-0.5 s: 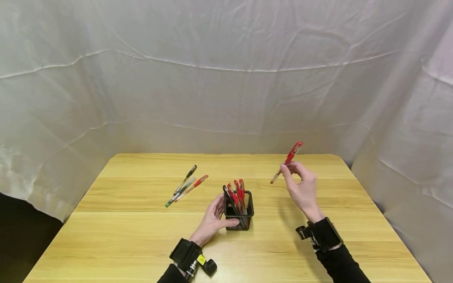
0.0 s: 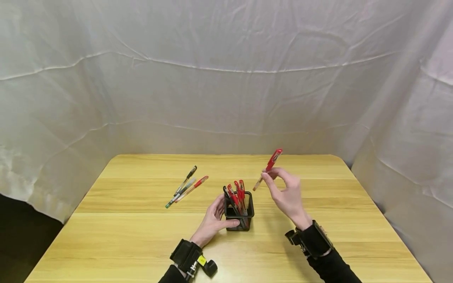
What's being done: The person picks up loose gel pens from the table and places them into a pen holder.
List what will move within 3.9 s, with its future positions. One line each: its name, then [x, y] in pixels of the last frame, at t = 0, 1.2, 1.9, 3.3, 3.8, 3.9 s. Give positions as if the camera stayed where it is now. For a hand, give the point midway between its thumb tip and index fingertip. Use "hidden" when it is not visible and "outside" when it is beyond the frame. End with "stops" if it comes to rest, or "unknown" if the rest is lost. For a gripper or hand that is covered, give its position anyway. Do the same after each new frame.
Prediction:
red gel pen: [268, 170] [252, 182] [246, 197] stops
right hand: [264, 175] [253, 187] [257, 195] [248, 204] [248, 205] unknown

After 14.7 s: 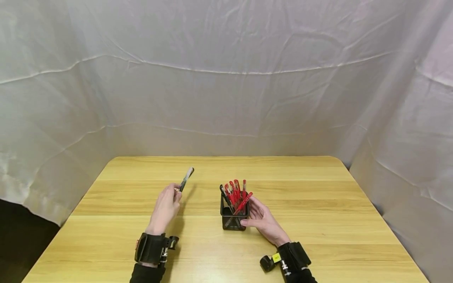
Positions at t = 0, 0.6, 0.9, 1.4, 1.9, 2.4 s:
green pen with translucent cap: [182, 187] [185, 178] [186, 174] [195, 176] [211, 183] hidden
left hand: [182, 190] [186, 181] [189, 178] [200, 181] [216, 188] unknown

